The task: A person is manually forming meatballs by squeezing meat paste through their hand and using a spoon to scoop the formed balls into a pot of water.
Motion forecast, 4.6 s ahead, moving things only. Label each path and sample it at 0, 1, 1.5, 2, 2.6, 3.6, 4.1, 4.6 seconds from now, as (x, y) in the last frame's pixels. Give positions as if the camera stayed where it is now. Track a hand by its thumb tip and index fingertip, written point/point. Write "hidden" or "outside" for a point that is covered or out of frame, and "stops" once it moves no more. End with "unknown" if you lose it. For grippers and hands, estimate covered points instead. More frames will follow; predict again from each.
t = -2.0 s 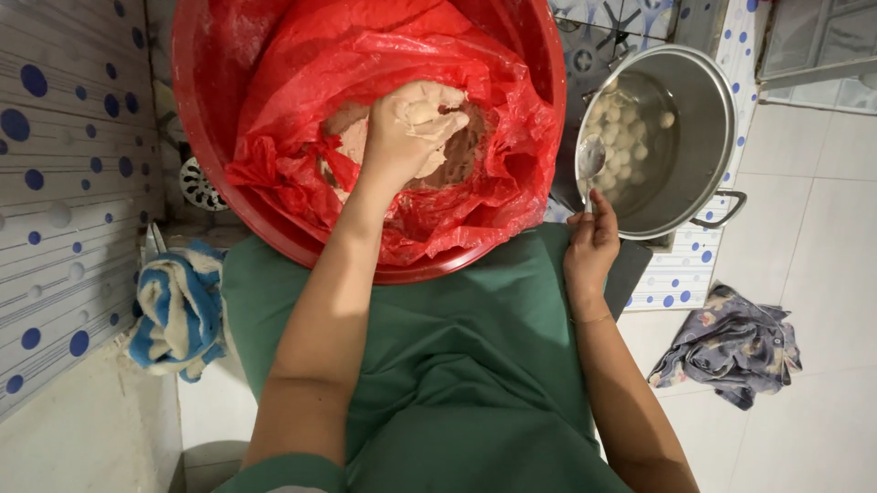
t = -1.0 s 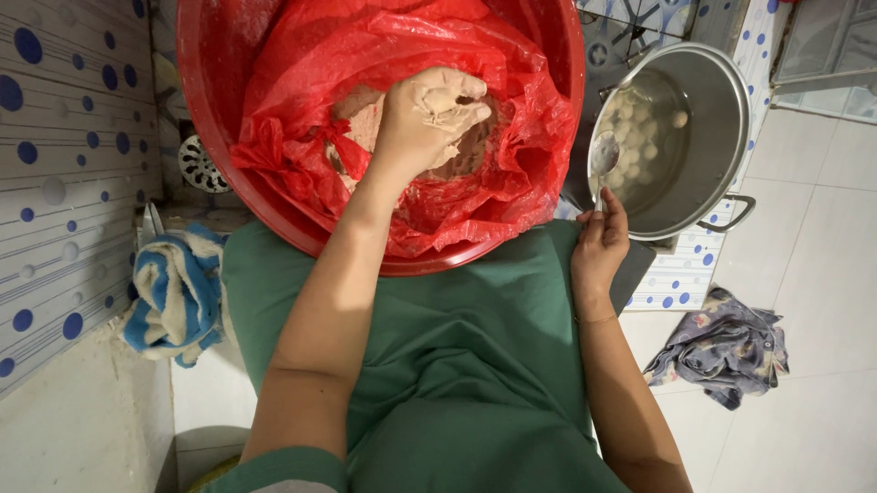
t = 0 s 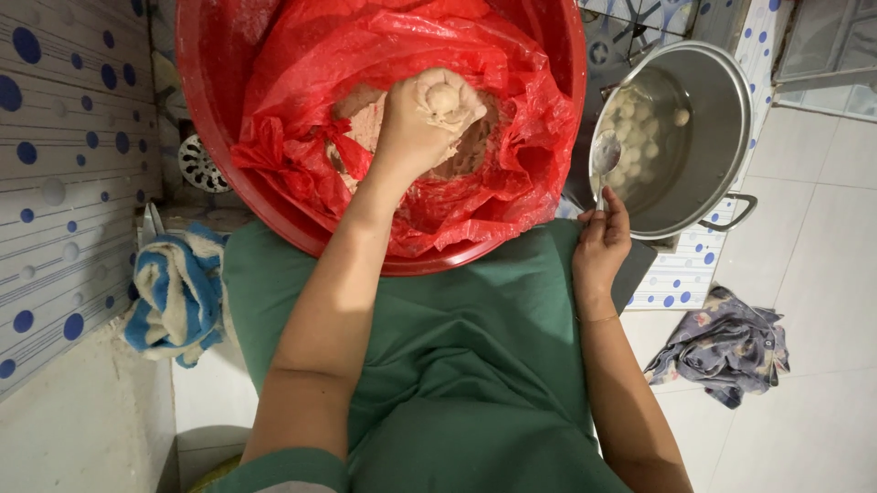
metal spoon: (604, 170) (517, 105) (462, 93) (476, 136) (639, 161) (675, 205) (614, 173) (649, 142)
handful of meat paste: (444, 110) (443, 110) (432, 118) (436, 121) (439, 124) (395, 122) (459, 157) (448, 136)
pale round meatball: (441, 99) (443, 99) (435, 100) (455, 126) (627, 143) hidden hidden hidden
left hand: (479, 115)/(475, 111) (490, 123)/(474, 101) (477, 111)/(479, 109) (445, 130)/(446, 127) (456, 142)/(445, 128) (419, 154)/(402, 147) (460, 115)/(466, 134) (453, 116)/(457, 104)
right hand: (603, 212)/(605, 190) (550, 170)/(550, 142) (515, 157)/(499, 123) (508, 180)/(496, 163) (652, 189)/(645, 177) (682, 244)/(681, 228) (635, 191)/(628, 188) (658, 176)/(652, 172)

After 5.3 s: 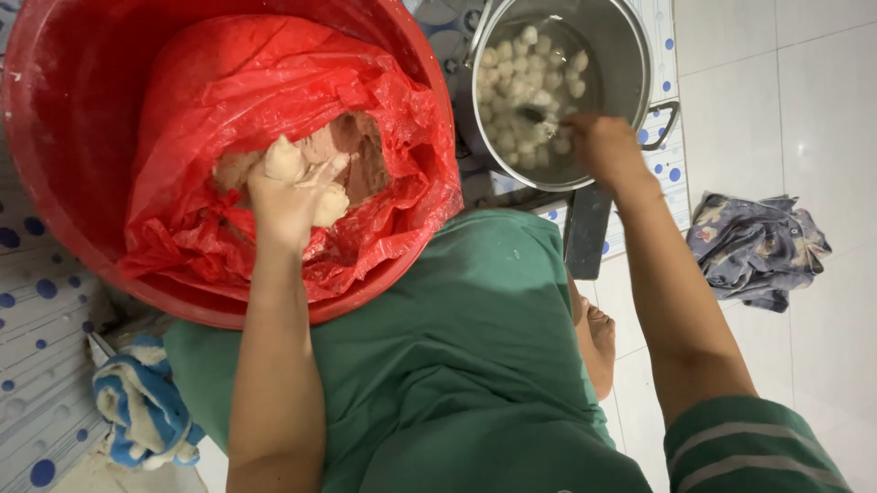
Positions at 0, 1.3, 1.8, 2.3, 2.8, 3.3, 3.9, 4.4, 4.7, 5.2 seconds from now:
metal spoon: (544, 118) (548, 116) (511, 138) (511, 133) (510, 132) (434, 124) (329, 154) (336, 167) (361, 169) (530, 116)
handful of meat paste: (308, 189) (298, 178) (300, 170) (280, 187) (305, 178) (296, 176) (323, 180) (330, 169) (334, 163) (339, 155)
pale round meatball: hidden hidden (288, 157) (287, 156) (286, 156) (299, 157) (313, 159) (326, 160) (339, 163) (514, 105)
left hand: (342, 159)/(320, 153) (256, 141)/(303, 177) (334, 152)/(315, 147) (258, 143)/(293, 185) (334, 153)/(274, 182) (333, 155)/(326, 154) (347, 167)/(354, 152) (357, 152)/(352, 159) (351, 165)/(345, 166) (358, 158)/(344, 162)
right hand: (572, 132)/(561, 122) (575, 145)/(567, 134) (536, 178)/(527, 167) (530, 176)/(526, 165) (529, 175)/(524, 164) (477, 176)/(469, 160) (396, 191)/(370, 176) (389, 201)/(369, 189) (411, 191)/(395, 186) (559, 139)/(553, 134)

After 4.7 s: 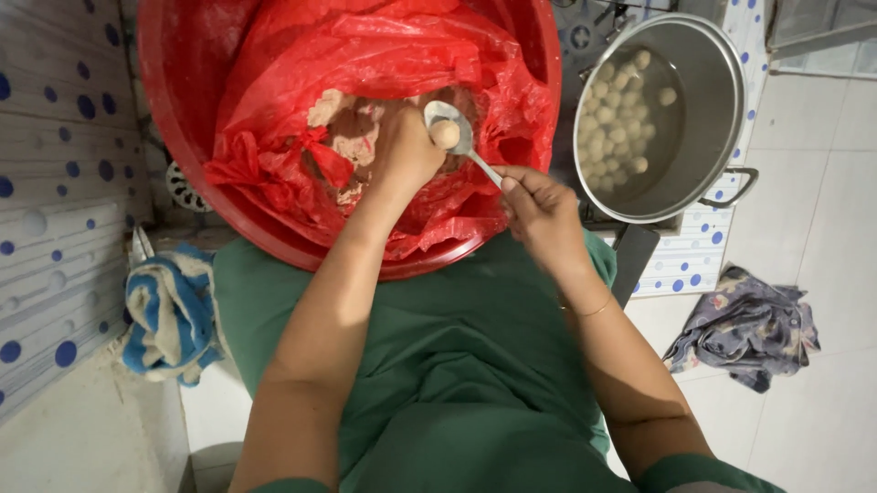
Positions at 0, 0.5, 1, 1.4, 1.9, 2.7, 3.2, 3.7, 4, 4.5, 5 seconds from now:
metal spoon: (463, 145) (612, 142) (646, 122) (455, 208) (481, 181) (487, 145) (485, 135) stops
handful of meat paste: (425, 132) (426, 126) (420, 131) (424, 168) (442, 125) (389, 111) (329, 95) (328, 86) (356, 97) (384, 102) (395, 113)
pale round meatball: (444, 133) (600, 127) hidden hidden hidden hidden hidden hidden hidden hidden hidden
left hand: (441, 139)/(432, 138) (443, 134)/(428, 134) (455, 125)/(424, 128) (447, 106)/(413, 119) (500, 151)/(477, 110) (432, 102)/(405, 115) (346, 35)/(337, 44) (374, 64)/(357, 70) (344, 42)/(358, 95) (412, 98)/(405, 90) (407, 62)/(411, 104)
right hand: (506, 180)/(489, 171) (635, 172)/(628, 165) (654, 161)/(646, 150) (486, 225)/(473, 216) (508, 194)/(489, 188) (510, 185)/(500, 172) (509, 177)/(500, 163) stops

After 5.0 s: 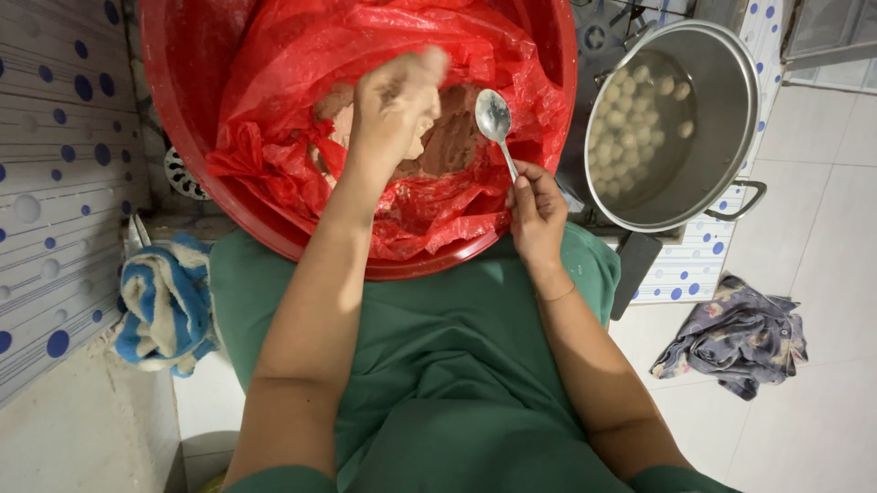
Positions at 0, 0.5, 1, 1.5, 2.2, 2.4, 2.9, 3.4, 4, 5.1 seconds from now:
metal spoon: (500, 136) (499, 136) (499, 136) (499, 137) (509, 98) (485, 89) (455, 113) (464, 148) (634, 162) (488, 158)
handful of meat paste: (414, 112) (412, 105) (416, 102) (415, 105) (435, 115) (430, 124) (430, 122) (431, 121) (433, 120) (449, 133)
pale round meatball: (404, 85) (410, 88) (411, 88) (412, 88) (434, 101) (426, 96) (428, 102) (444, 135) (622, 148) hidden
left hand: (431, 61)/(430, 103) (454, 95)/(422, 113) (468, 95)/(455, 87) (464, 98)/(407, 113) (482, 126)/(468, 104) (468, 114)/(445, 119) (458, 117)/(454, 119) (444, 122)/(443, 129) (454, 129)/(442, 130) (437, 125)/(448, 99)
right hand: (521, 179)/(514, 164) (521, 180)/(513, 164) (522, 180)/(514, 164) (520, 180)/(514, 165) (544, 160)/(540, 136) (524, 152)/(520, 126) (494, 167)/(482, 143) (509, 183)/(491, 171) (649, 190)/(646, 181) (516, 208)/(508, 185)

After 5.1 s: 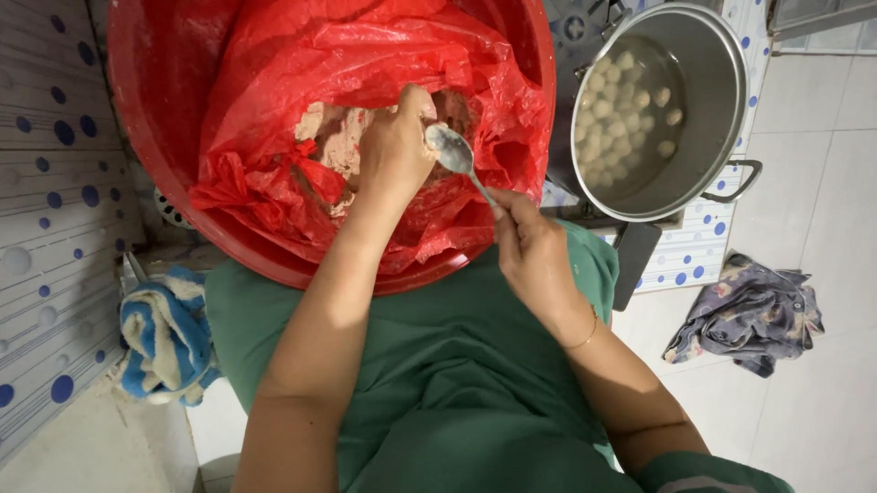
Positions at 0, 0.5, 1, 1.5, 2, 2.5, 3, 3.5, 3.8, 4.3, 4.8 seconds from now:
metal spoon: (465, 166) (461, 163) (469, 151) (463, 188) (464, 192) (470, 156) stops
handful of meat paste: (426, 142) (411, 176) (410, 156) (427, 125) (390, 106) (410, 105) (409, 111) stops
left hand: (414, 135)/(421, 109) (416, 77)/(452, 147) (411, 82)/(428, 88) (470, 122)/(457, 112) (433, 90)/(416, 98) (459, 109)/(432, 109) (458, 117)/(449, 105) (461, 120)/(438, 104) (446, 114)/(448, 106) (455, 118)/(408, 137) (460, 120)/(446, 105)
right hand: (498, 214)/(488, 192) (501, 214)/(492, 190) (502, 207)/(492, 185) (494, 207)/(475, 199) (505, 223)/(487, 210) (498, 191)/(486, 178) stops

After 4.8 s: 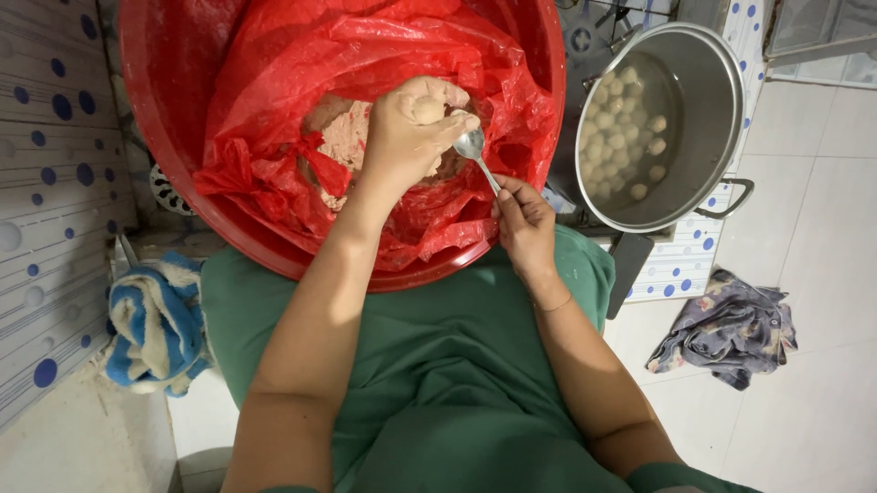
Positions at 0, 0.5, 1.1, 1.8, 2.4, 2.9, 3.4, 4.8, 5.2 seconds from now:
metal spoon: (478, 157) (492, 158) (494, 119) (459, 132) (573, 142) (622, 154) (519, 164) (468, 196) (502, 157)
handful of meat paste: (425, 112) (427, 113) (429, 125) (430, 128) (431, 130) (430, 127) (410, 132) (409, 112) (423, 106)
pale round meatball: (426, 110) (430, 100) (434, 113) (433, 118) (562, 124) hidden hidden hidden hidden
left hand: (476, 121)/(463, 105) (479, 117)/(445, 118) (482, 131)/(460, 116) (441, 139)/(440, 141) (438, 131)/(432, 133) (441, 135)/(432, 139) (442, 93)/(402, 111) (453, 116)/(433, 107) (479, 115)/(437, 111)
right hand: (502, 190)/(491, 177) (514, 195)/(505, 179) (534, 184)/(526, 155) (494, 186)/(481, 159) (600, 188)/(591, 173) (637, 181)/(631, 171) (548, 217)/(537, 195) (499, 227)/(487, 215) (524, 194)/(513, 181)

